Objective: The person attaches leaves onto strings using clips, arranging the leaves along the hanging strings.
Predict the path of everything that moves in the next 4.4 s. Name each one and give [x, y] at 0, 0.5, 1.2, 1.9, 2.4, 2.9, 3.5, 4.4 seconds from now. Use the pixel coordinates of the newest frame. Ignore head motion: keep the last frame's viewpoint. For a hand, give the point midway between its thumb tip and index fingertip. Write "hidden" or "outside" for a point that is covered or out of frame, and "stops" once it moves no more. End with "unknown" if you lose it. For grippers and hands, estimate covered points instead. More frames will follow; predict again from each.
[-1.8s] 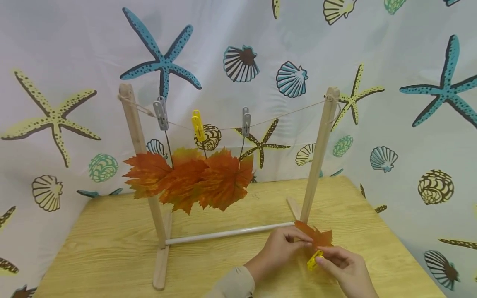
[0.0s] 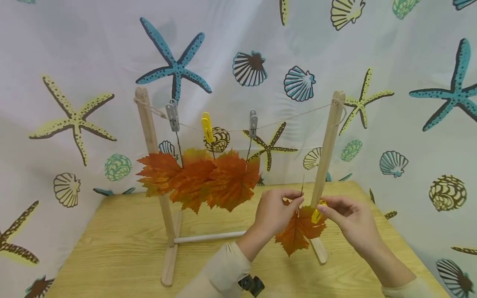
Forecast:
orange maple leaf: [300, 230] [296, 217] [291, 204] [289, 188] [287, 184] [283, 177] [282, 179] [280, 181]
yellow plastic clothespin: [318, 214] [312, 195] [305, 174] [299, 150] [299, 126] [292, 108] [287, 113] [289, 117]
left hand: [285, 192] [282, 180] [281, 169] [275, 155] [273, 148] [270, 144] [269, 140] [269, 146]
right hand: [298, 198] [292, 183] [287, 164] [280, 143] [280, 121] [275, 104] [268, 106] [269, 110]

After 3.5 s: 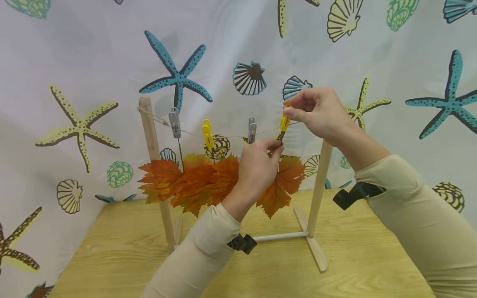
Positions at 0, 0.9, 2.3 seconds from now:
left hand: [268, 147] [268, 152] [257, 175]
right hand: [267, 114] [268, 117] [274, 167]

